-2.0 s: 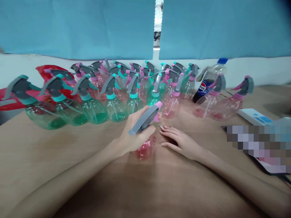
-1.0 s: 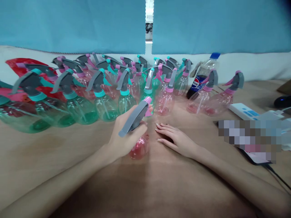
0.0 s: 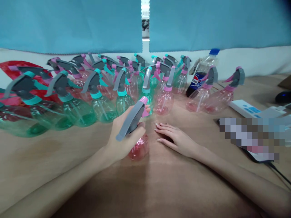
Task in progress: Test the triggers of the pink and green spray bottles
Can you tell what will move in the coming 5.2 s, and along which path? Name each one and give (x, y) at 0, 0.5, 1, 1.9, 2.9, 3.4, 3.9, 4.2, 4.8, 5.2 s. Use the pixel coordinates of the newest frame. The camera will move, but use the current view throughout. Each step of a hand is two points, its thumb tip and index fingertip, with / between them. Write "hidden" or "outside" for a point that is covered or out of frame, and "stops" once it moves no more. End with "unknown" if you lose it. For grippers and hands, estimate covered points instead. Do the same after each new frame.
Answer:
left hand: (142, 125)/(143, 121) (142, 127)/(147, 117) (142, 129)/(148, 118) (139, 130)/(149, 118) (140, 126)/(143, 122) (139, 127)/(145, 120) (140, 126)/(148, 117) (141, 129)/(151, 110) (142, 128)/(151, 114) (140, 129)/(147, 122)

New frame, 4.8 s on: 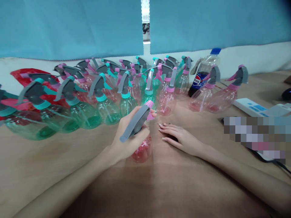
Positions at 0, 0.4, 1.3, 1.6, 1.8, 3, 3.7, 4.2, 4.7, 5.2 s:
left hand: (147, 128)/(156, 115) (145, 129)/(151, 122) (147, 128)/(154, 110) (146, 128)/(154, 113) (146, 127)/(153, 120) (145, 128)/(153, 121) (145, 128)/(154, 119) (145, 128)/(152, 120) (144, 128)/(146, 128) (145, 127)/(147, 124)

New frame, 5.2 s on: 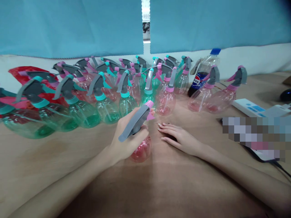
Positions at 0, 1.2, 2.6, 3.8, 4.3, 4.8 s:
pink spray bottle with grey trigger head: (141, 144) (140, 145) (184, 136) (187, 95) stops
left hand: (144, 127)/(146, 123) (142, 128)/(145, 127) (195, 116)/(197, 110) (174, 125)/(176, 122) (177, 124)/(179, 122) (191, 129)/(194, 127)
right hand: (163, 140)/(157, 132) (163, 140)/(157, 132) (180, 149)/(181, 127) (185, 101)/(189, 90) (184, 99)/(189, 84) (210, 95)/(215, 87)

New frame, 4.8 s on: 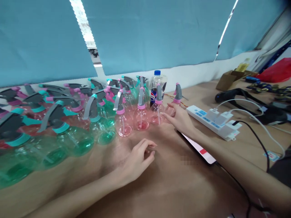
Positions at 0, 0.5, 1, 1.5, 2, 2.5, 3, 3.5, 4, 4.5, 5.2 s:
pink spray bottle with grey trigger head: (158, 108) (159, 108) (166, 122) (119, 172) outside (55, 214) (53, 215) (58, 209) (61, 207) (54, 213) (56, 211)
left hand: (152, 152)/(154, 149) (158, 155)/(162, 153) (146, 153)/(149, 150) (115, 176)/(104, 143) (52, 192)/(65, 172) (61, 181)/(77, 160) (60, 182)/(68, 176) (63, 178)/(70, 170) (66, 178)/(73, 164) (61, 182)/(58, 181) (64, 181)/(63, 177)
right hand: (162, 113)/(166, 105) (155, 109)/(159, 103) (160, 127)/(167, 119) (103, 201)/(115, 167) outside/(61, 193) (120, 176)/(117, 155) (121, 173)/(117, 156) stops

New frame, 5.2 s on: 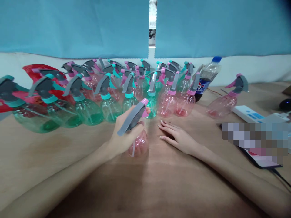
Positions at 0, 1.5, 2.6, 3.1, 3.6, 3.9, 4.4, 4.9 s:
pink spray bottle with grey trigger head: (138, 139) (141, 150) stops
left hand: (142, 124)/(142, 120) (144, 134)/(150, 130) (143, 130)/(150, 126) (142, 132)/(149, 127) (142, 132)/(150, 127) (142, 132)/(151, 124) (143, 133)/(153, 124) (143, 132)/(149, 130)

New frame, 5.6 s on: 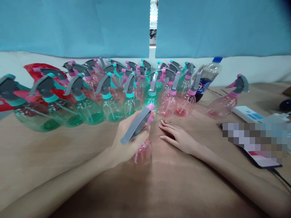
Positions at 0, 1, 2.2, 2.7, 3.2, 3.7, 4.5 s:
left hand: (147, 129)/(153, 120) (149, 127)/(154, 118) (148, 127)/(154, 121) (145, 132)/(152, 127) (146, 131)/(155, 123) (146, 129)/(146, 129) (147, 128)/(151, 124)

